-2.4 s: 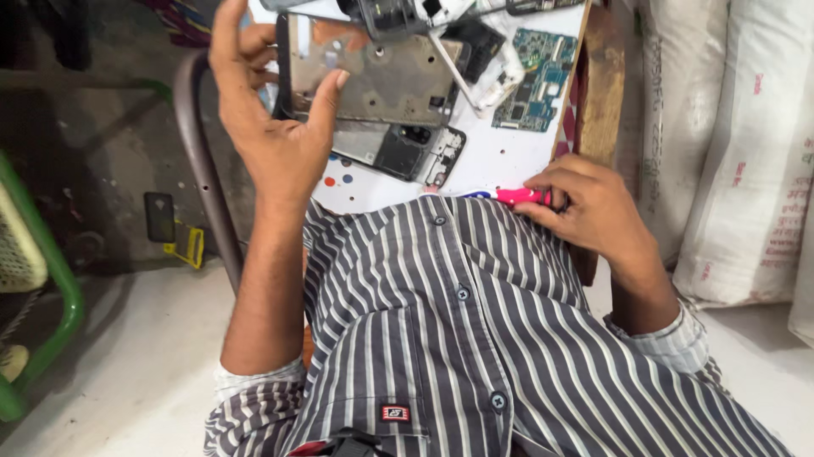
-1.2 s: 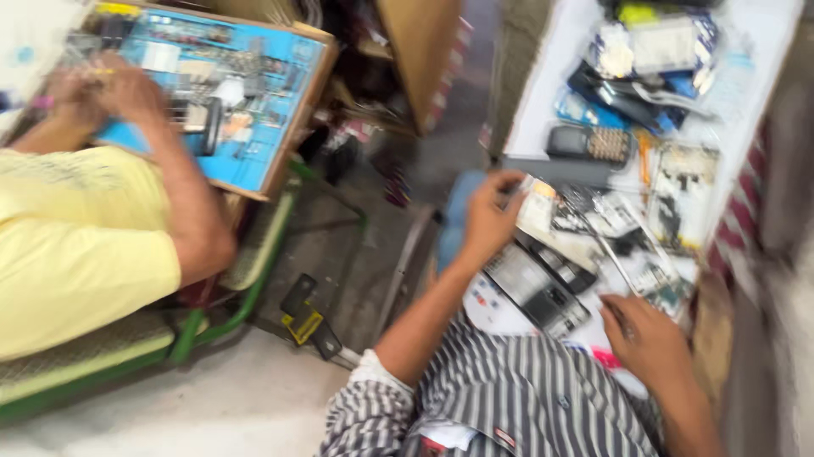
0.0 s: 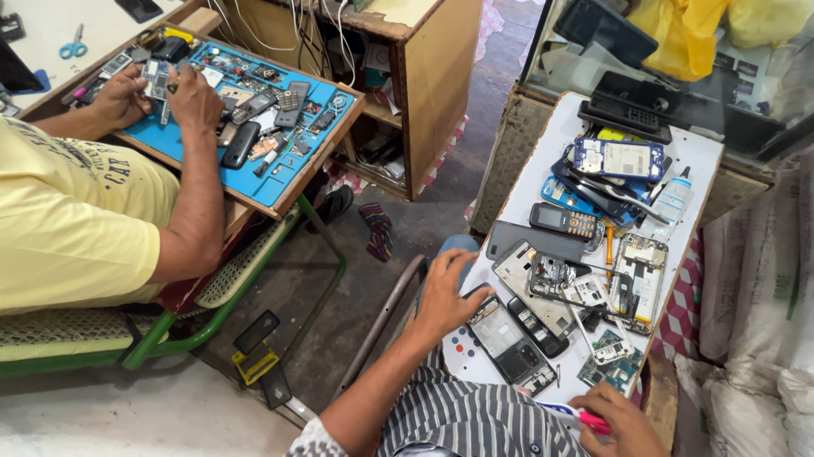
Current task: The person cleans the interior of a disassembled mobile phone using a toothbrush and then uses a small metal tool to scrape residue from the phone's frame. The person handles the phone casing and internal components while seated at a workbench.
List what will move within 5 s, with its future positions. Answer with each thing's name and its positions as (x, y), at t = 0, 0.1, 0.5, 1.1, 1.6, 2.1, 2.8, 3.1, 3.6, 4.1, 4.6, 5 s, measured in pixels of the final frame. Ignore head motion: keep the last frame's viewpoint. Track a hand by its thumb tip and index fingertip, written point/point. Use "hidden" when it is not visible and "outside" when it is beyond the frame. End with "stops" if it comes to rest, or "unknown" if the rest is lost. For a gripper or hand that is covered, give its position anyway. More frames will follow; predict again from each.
pink and blue toothbrush: (575, 414) (586, 416) (592, 381) (576, 375) (571, 376) (600, 381) (635, 372) (628, 336) (591, 327) (552, 344) (576, 324) (574, 330)
dark open phone frame with camera cutout: (501, 338) (499, 333) (497, 330) (495, 337) (492, 333) (493, 317) (536, 368) (536, 356) (534, 340) (531, 331) (528, 332) (533, 327)
left hand: (489, 291)/(473, 256) (482, 304)/(466, 269) (479, 309)/(469, 283) (478, 315)/(466, 279) (471, 308)/(465, 288) (473, 290)/(472, 278) (512, 298)/(554, 328) (537, 339)/(599, 311) (539, 335)/(573, 305) (530, 327)/(566, 283) (495, 274)/(564, 289) (502, 277)/(570, 302)
right hand: (583, 429)/(573, 402) (597, 428)/(589, 405) (599, 405)/(595, 389) (581, 396)/(582, 378) (577, 391)/(578, 375) (568, 379)/(572, 364) (591, 375)/(589, 351) (602, 340)/(613, 320) (596, 341)/(594, 312) (571, 356)/(561, 334) (586, 349)/(575, 319) (583, 351)/(571, 318)

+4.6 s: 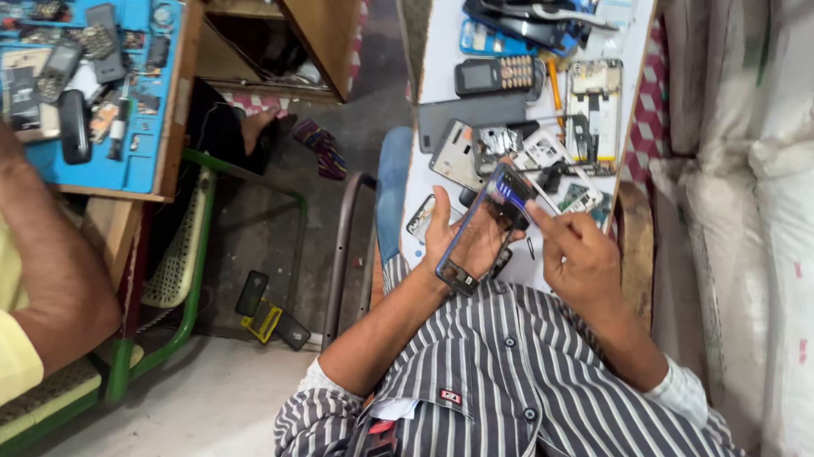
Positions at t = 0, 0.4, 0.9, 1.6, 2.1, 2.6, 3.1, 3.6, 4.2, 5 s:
pink and blue toothbrush: (529, 213) (529, 222) (499, 255) (602, 210) (585, 207) (519, 235) (546, 231) (589, 221) (536, 230) (541, 224)
dark open phone frame with camera cutout: (486, 231) (490, 223) (491, 218) (451, 201) (450, 225) (467, 236) (468, 242) (460, 237) (478, 242) (479, 246)
left hand: (431, 185)/(510, 176) (438, 187)/(520, 188) (465, 193)/(517, 181) (414, 203)/(460, 172) (416, 222)/(465, 180) (438, 247)/(486, 178) (439, 253)/(490, 186) (429, 247)/(479, 181) (449, 250)/(497, 202) (451, 264)/(495, 207)
right hand: (546, 236)/(526, 210) (543, 240)/(522, 211) (519, 262)/(496, 240) (600, 228)/(604, 198) (585, 232)/(588, 207) (538, 251)/(530, 230) (551, 245)/(545, 224) (593, 233)/(600, 211) (542, 249)/(540, 228) (545, 245)/(541, 222)

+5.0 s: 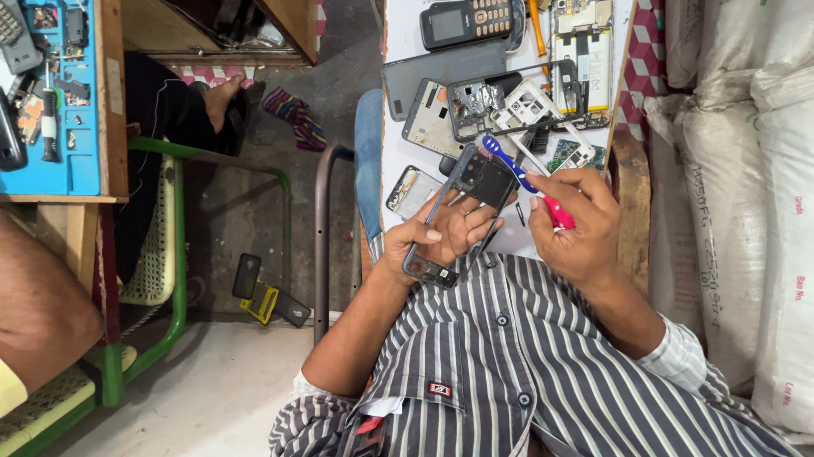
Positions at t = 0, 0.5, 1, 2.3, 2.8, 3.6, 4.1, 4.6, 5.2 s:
pink and blue toothbrush: (527, 183) (575, 131) (557, 112) (557, 133) (556, 130) (540, 147) (540, 153) (540, 158) (545, 165)
dark open phone frame with camera cutout: (460, 216) (445, 201) (433, 219) (452, 238) (466, 241) (479, 253) stops
gray metal phone chassis plate: (452, 127) (452, 127) (452, 127) (452, 127) (452, 127) (452, 127) (452, 127) (452, 127) (500, 159)
gray phone back cover: (444, 71) (444, 71) (444, 71) (444, 71) (444, 71) (444, 71) (460, 81) (462, 108) (471, 128)
black phone back cover: hidden hidden hidden (487, 99) (487, 99) (487, 99) (487, 99) (486, 121) (491, 126)
white phone midframe: (544, 131) (544, 131) (544, 131) (542, 148) (542, 154) (531, 168) (529, 177) (533, 177) (537, 179)
left hand: (432, 239)/(475, 169) (421, 227)/(455, 157) (419, 222)/(428, 173) (449, 227)/(464, 190) (470, 230)/(484, 196) (469, 211)/(479, 201) (466, 110)/(434, 43) (468, 128)/(470, 92) (469, 137)/(484, 107)
right hand: (532, 206)/(526, 181) (576, 161)/(572, 139) (566, 149)/(567, 131) (539, 197)/(575, 134) (542, 195)/(569, 140) (528, 204)/(554, 154) (529, 213)/(553, 163) (532, 214)/(554, 166) (536, 216)/(558, 169)

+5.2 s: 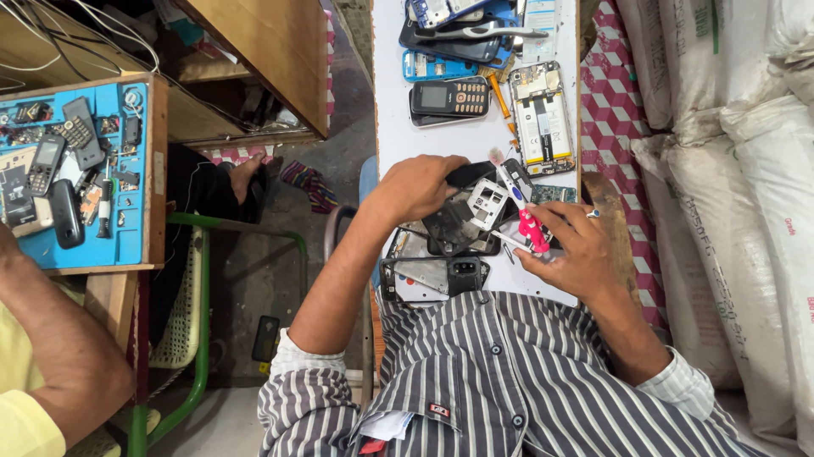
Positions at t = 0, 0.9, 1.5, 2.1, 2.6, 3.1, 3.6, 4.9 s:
pink and blue toothbrush: (520, 206) (518, 211) (511, 218) (504, 221) (497, 227) (474, 215) (458, 160) (485, 194)
gray metal phone chassis plate: (455, 203) (450, 178) (414, 145) (432, 179) (436, 175) (424, 159) (423, 249) (418, 224)
gray phone back cover: (452, 179) (443, 148) (381, 201) (415, 230) (444, 210) (422, 210) (428, 288) (437, 256)
black plastic phone midframe: (473, 213) (473, 213) (473, 213) (473, 213) (473, 213) (446, 228) (421, 166) (443, 157)
white phone midframe: (510, 218) (514, 217) (509, 222) (505, 225) (501, 226) (492, 202) (485, 160) (501, 183)
left hand: (452, 187)/(463, 160) (439, 158)/(445, 144) (384, 129)/(388, 117) (408, 164)/(414, 159) (422, 153)/(422, 157) (408, 133)/(412, 136) (414, 229)/(421, 223) (429, 206)/(420, 199)
right hand: (520, 252)/(531, 208) (526, 250)/(536, 208) (523, 253)/(529, 212) (524, 252)/(528, 213) (500, 256)/(510, 212) (483, 228)/(482, 201) (465, 179)/(466, 153) (512, 252)/(517, 248)

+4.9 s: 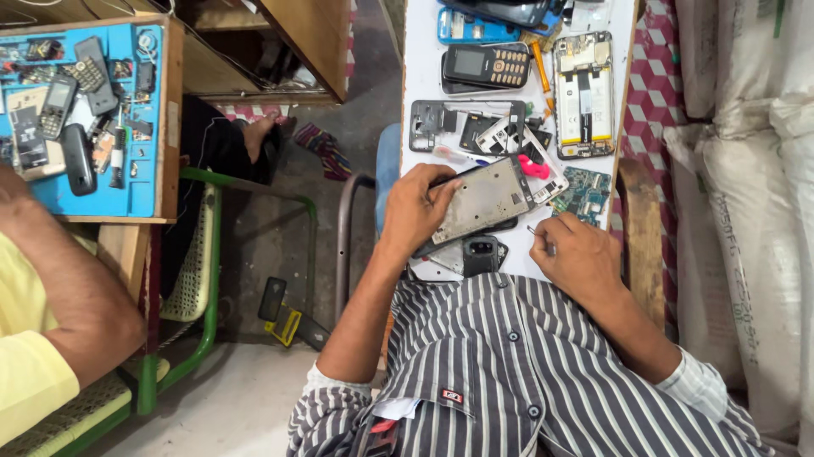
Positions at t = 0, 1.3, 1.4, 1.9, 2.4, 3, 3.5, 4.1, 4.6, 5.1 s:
gray metal phone chassis plate: (477, 201) (491, 211) (490, 205) (427, 173) (490, 190) (509, 248) (489, 240) (517, 233) (512, 234) (507, 233)
gray phone back cover: (464, 236) hidden hidden (440, 216) stops
small metal tool: (538, 235) (536, 243) (538, 245) (551, 229) (552, 208) (574, 203) (597, 198) hidden hidden hidden
left hand: (457, 183)/(448, 174) (480, 249)/(467, 201) (476, 243)/(461, 196) (431, 219)/(376, 173) (484, 241)/(429, 183) (479, 208)/(541, 203) (513, 224)/(528, 169) (504, 216)/(480, 149) (492, 220)/(498, 168) (490, 211)/(500, 170)
right hand: (537, 238)/(543, 234) (537, 253)/(530, 237) (536, 251)/(532, 241) (558, 239)/(552, 233) (568, 207)/(552, 203) (541, 228)/(537, 217) (612, 194)/(608, 178) (565, 227)/(557, 230) (562, 224)/(555, 225) (558, 221)/(554, 227)

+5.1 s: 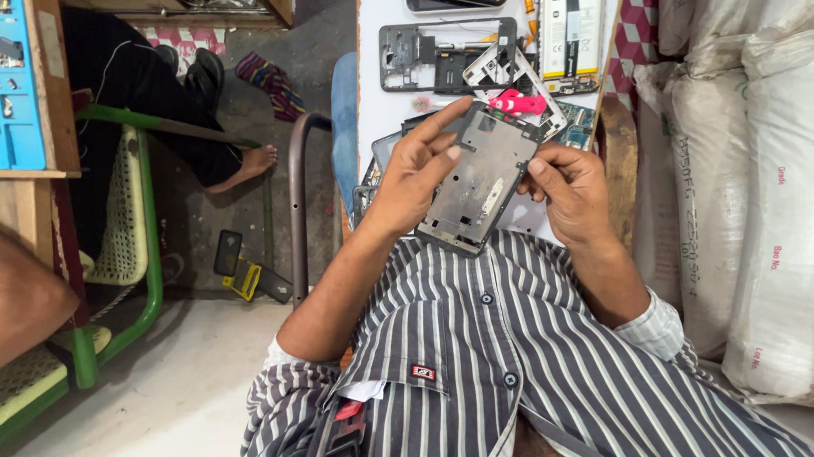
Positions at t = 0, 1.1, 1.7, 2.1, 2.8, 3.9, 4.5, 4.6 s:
left hand: (458, 154)/(469, 104) (480, 154)/(498, 139) (485, 156)/(497, 134) (502, 148)/(508, 142) (516, 140)/(505, 147) (510, 145)/(506, 130) (517, 144)/(509, 134) (519, 143)/(508, 133)
right hand: (532, 164)/(527, 170) (537, 115)/(544, 104) (523, 127)/(536, 128) (527, 119)/(550, 109) (531, 122)/(559, 112) (532, 120)/(549, 113) (536, 124)/(548, 117) (539, 121)/(552, 112)

